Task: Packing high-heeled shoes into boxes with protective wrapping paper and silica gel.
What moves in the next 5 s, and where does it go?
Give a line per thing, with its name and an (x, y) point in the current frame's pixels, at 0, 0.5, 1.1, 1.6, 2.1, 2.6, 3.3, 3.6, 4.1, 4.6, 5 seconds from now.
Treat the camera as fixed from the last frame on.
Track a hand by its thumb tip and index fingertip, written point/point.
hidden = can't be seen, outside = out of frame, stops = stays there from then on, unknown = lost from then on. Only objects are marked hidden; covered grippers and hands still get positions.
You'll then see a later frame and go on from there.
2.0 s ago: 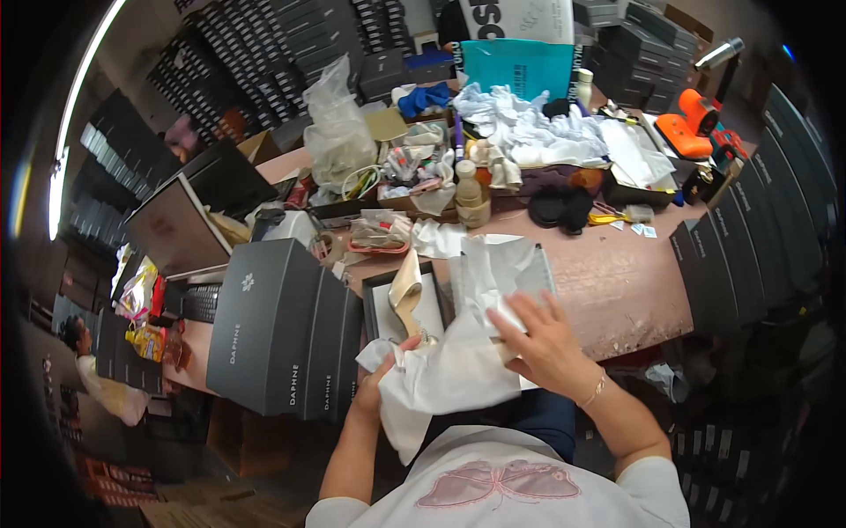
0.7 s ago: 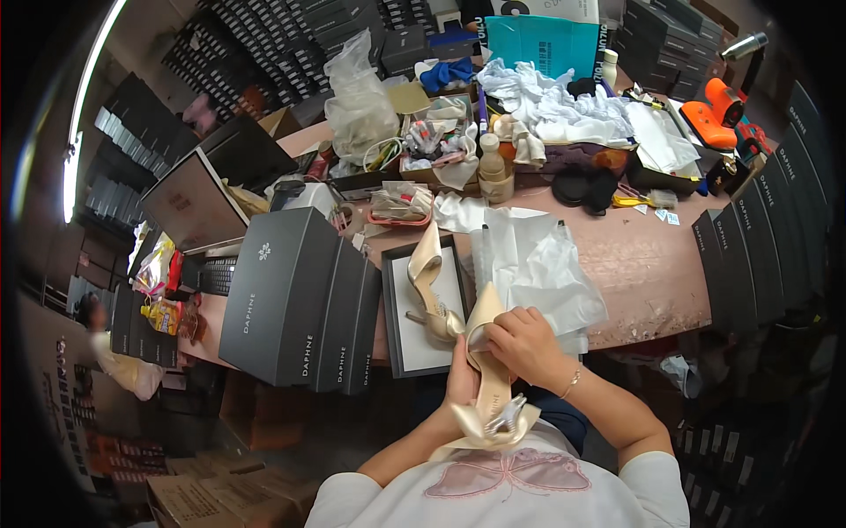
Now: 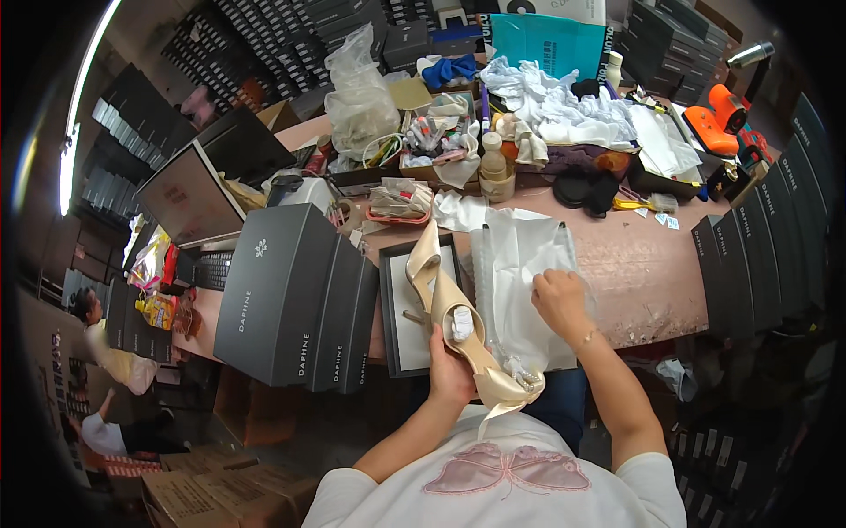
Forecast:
cream satin high-heeled shoe: (476, 350) (464, 356) (459, 342) (469, 353) (466, 376) (470, 372) (474, 372) (455, 356) (482, 367) (464, 363) (470, 368)
white shoe toe insert: hidden (449, 332) (528, 302) (528, 302) (528, 302) (528, 302) (528, 302) (523, 304) (473, 347) (451, 335) hidden
white shoe stuffing wad: (460, 323) (508, 316) hidden hidden hidden hidden hidden hidden hidden (537, 308) (457, 343)
left hand: (431, 327)/(463, 319) (429, 329)/(463, 325) (422, 322)/(462, 318) (428, 329)/(450, 316) (434, 318)/(436, 300) (445, 306)/(452, 290) (438, 351)/(456, 334) (419, 332)/(454, 327) (466, 348)/(474, 333) (453, 344)/(475, 345) (454, 351)/(480, 357)
right hand: (536, 299)/(538, 294) (504, 330)/(507, 306) (535, 315)/(533, 295) (429, 346)/(444, 323) (434, 365)/(434, 318) (472, 402)/(467, 359) (431, 356)/(435, 326) (518, 327)/(524, 295) (489, 352)/(489, 341) (526, 313)/(526, 303) (495, 323)/(487, 292)

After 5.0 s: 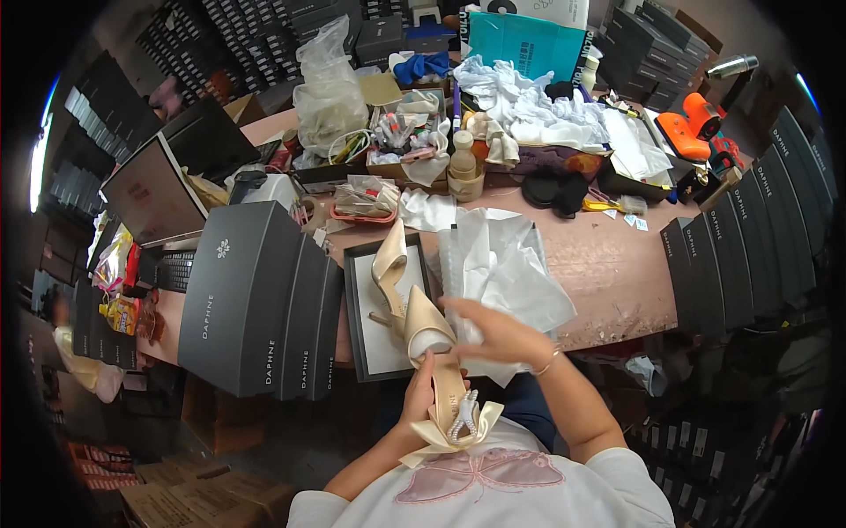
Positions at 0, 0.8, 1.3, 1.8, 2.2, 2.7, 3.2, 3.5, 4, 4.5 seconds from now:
cream satin high-heeled shoe: (443, 370) (459, 364) (479, 371) (502, 329) (492, 315) (494, 307) (498, 345) (506, 341) (598, 283) (612, 301)
cream satin high-heeled shoe: (391, 277) (391, 277) (391, 277) (397, 289) (399, 262) (421, 318) (434, 369) (447, 361) (441, 342) (580, 353)
white shoe stuffing wad: (430, 345) (453, 343) (470, 334) hidden hidden hidden hidden hidden hidden hidden
left hand: (426, 353)/(453, 358) (435, 343)/(460, 334) (462, 350)/(495, 361) (384, 308)/(406, 289) (407, 302)/(407, 287) (432, 344)/(442, 334) (414, 309)/(452, 325) (424, 315)/(459, 327) (442, 335)/(455, 341) (483, 259)/(486, 222)
right hand: (469, 325)/(461, 293) (452, 363)/(458, 338) (470, 334)/(478, 287) (501, 303)/(493, 279) (509, 320)/(495, 309) (483, 347)/(476, 332) (517, 291)/(472, 305) (516, 299)/(478, 314) (590, 286)/(603, 288) (578, 415)/(551, 365)

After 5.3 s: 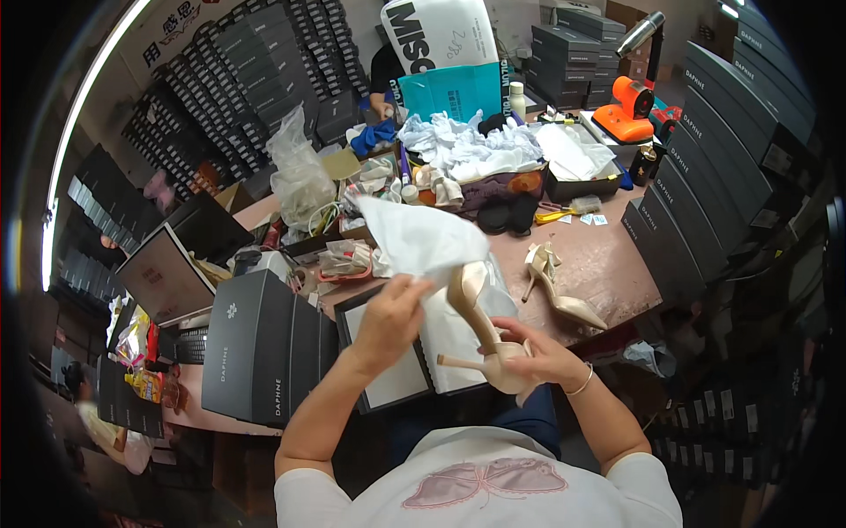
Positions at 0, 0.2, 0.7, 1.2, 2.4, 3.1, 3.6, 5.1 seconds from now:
cream satin high-heeled shoe: (486, 333) (484, 363) (471, 325) (424, 327) (391, 335) (521, 297) (481, 342) (481, 342)
white translucent shoe bag: (423, 240) (441, 273) (460, 300) (413, 319) (392, 337) (522, 294) (481, 343) (481, 343)
white translucent shoe bag: (450, 266) (450, 266) (450, 266) (450, 266) (450, 266) (432, 282) (403, 312) (401, 263)
left hand: (416, 305)/(427, 286) (406, 308)/(415, 284) (452, 370)/(465, 355) (433, 384)/(442, 357) (384, 397)/(375, 355) (398, 224)/(404, 216) (456, 340)/(440, 343) (453, 301)/(468, 290)
right hand: (507, 367)/(485, 324) (522, 399)/(487, 365) (465, 348)/(461, 324) (432, 340)/(430, 316) (449, 358)/(446, 354) (527, 320)/(518, 307) (552, 311)/(562, 285) (624, 329)/(590, 304)

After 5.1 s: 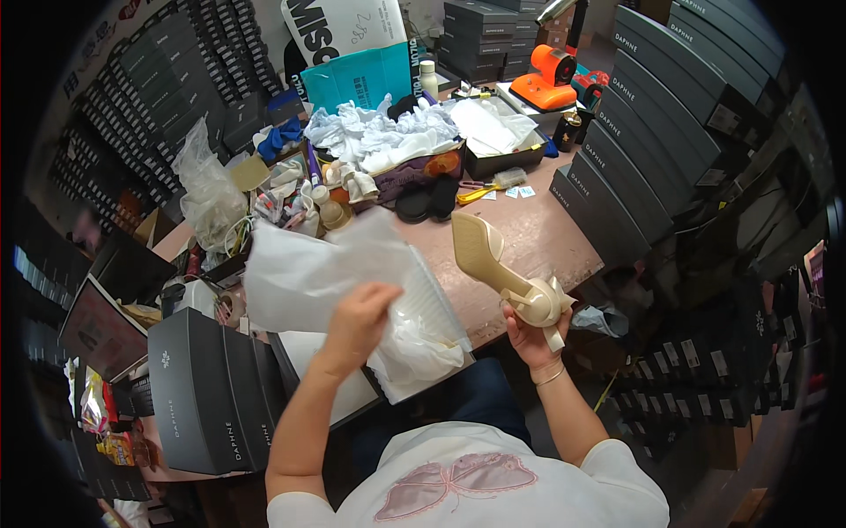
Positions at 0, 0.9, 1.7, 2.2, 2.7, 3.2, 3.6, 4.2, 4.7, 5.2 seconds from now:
cream satin high-heeled shoe: (509, 277) (389, 352) (382, 316) (504, 254) (500, 260) (500, 260) (505, 260) (398, 326) (398, 307) (398, 317)
cream satin high-heeled shoe: (420, 346) (420, 346) (420, 346) (420, 346) (402, 322) (384, 332) (423, 349) hidden hidden hidden
white translucent shoe bag: (420, 346) (420, 346) (420, 346) (420, 346) (402, 325) (387, 334) (430, 355) hidden hidden hidden
white translucent shoe bag: (321, 275) (291, 310) (358, 323) (500, 252) (499, 259) (499, 259) (500, 263) (397, 326) (398, 307) (400, 321)
white ribbed wrapping sheet: (426, 304) (426, 304) (426, 304) (426, 304) (369, 344) (372, 339) (385, 322) (359, 322) (426, 341) (435, 309)
left hand: (382, 307)/(396, 293) (268, 347)/(267, 313) (433, 386)/(444, 352) (423, 414)/(428, 415) (392, 379)/(397, 387) (400, 372)/(397, 367) (436, 347)/(421, 331) (402, 361)/(393, 329) (432, 309)/(396, 300) (425, 322)/(391, 300)
right hand: (571, 304)/(530, 284) (453, 316)/(408, 327) (390, 351)/(381, 325) (499, 289)/(501, 278) (421, 355)/(430, 346) (419, 354)/(416, 338) (515, 236)/(517, 234) (463, 405)/(443, 396) (444, 349)/(441, 326) (453, 336)/(452, 336)

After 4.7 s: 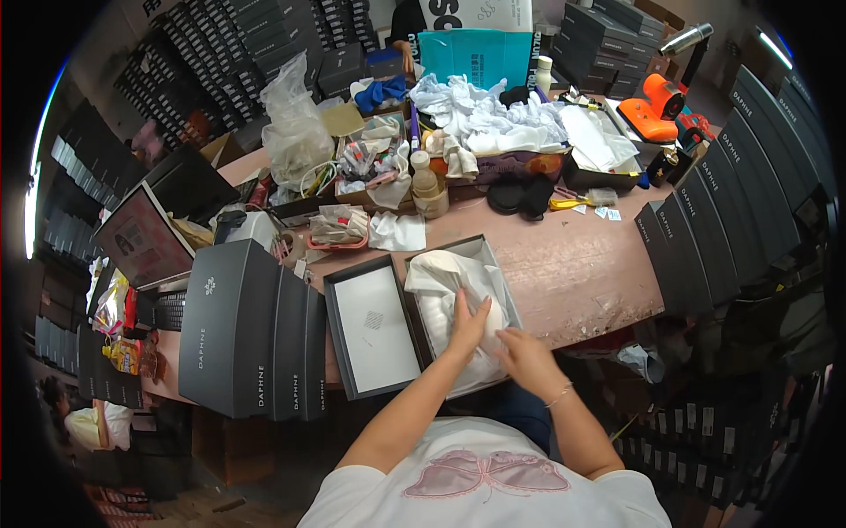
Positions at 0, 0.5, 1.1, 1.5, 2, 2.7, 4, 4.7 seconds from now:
dark gray shoebox base: (465, 317) (465, 317) (465, 317) (465, 317) (473, 327) (512, 325) hidden hidden
dark gray DAPHNE shoebox lid: (373, 326) (373, 326) (366, 325) (361, 296) (478, 321) (490, 295) hidden hidden
white ribbed wrapping sheet: (486, 337) (503, 306) (515, 294) (459, 317) hidden hidden hidden hidden
dark gray DAPHNE shoebox lid: (218, 327) (218, 327) (218, 327) (218, 327) (218, 327) (218, 327) (318, 304) (420, 304)
dark gray shoebox base: hidden hidden hidden hidden hidden hidden (313, 322) (478, 318)
left hand: (497, 304)/(460, 286) (487, 316)/(457, 284) (413, 372)/(404, 362) (349, 363)/(356, 356) (434, 362)/(414, 339) (424, 324)/(449, 310) (280, 346)/(278, 321) (333, 336)/(351, 312)
right hand: (499, 348)/(503, 324) (511, 337)/(510, 337) (502, 320)/(506, 298) (457, 349)/(459, 307) (514, 320)/(515, 308) (520, 301)/(530, 263) (505, 334)/(502, 310) (454, 367)/(453, 350)

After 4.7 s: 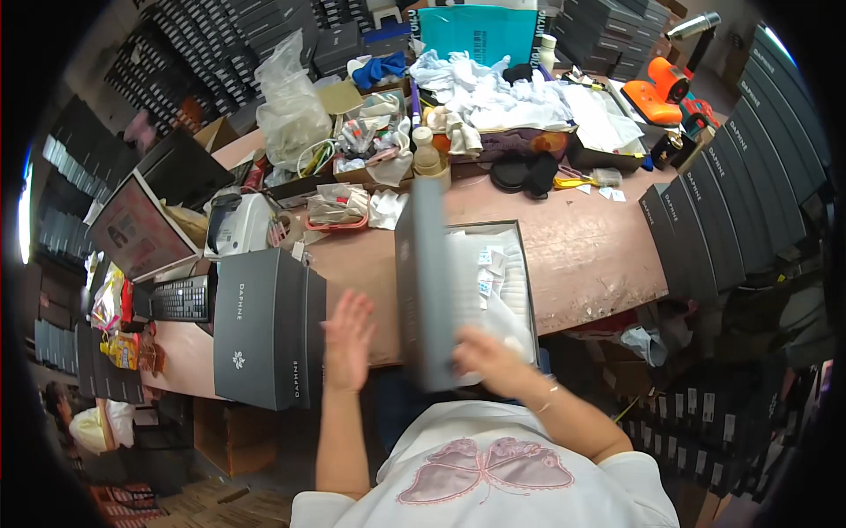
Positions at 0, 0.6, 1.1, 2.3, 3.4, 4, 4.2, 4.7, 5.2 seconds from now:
dark gray DAPHNE shoebox lid: (426, 284) (348, 306) stops
white ribbed wrapping sheet: (465, 284) (399, 301) (384, 299) stops
cream satin high-heeled shoe: hidden (460, 277) (462, 301) (408, 299) (391, 325) (391, 327) (375, 341) (460, 284) (475, 288)
white translucent shoe bag: (506, 327) (506, 327) (470, 332) (406, 335) (392, 345) (393, 347) (371, 364) (358, 316) (353, 283)
white paper label tag: hidden hidden hidden (472, 284) (491, 242) (337, 197) stops
left hand: (337, 320)/(354, 294) (475, 340)/(469, 305) (448, 324)/(450, 307) (349, 334)/(379, 321) (363, 332)/(379, 329) (366, 334)/(380, 332) (347, 351)/(363, 347) (265, 333)/(287, 314) (361, 302)/(340, 272)
right hand: (463, 349)/(461, 331) (453, 362)/(452, 349) (486, 337)/(488, 333) (397, 384)/(381, 363) (490, 216)/(481, 219) (360, 186)/(361, 184) (420, 265)/(408, 240) (490, 308)/(500, 283) (518, 306)/(519, 287)

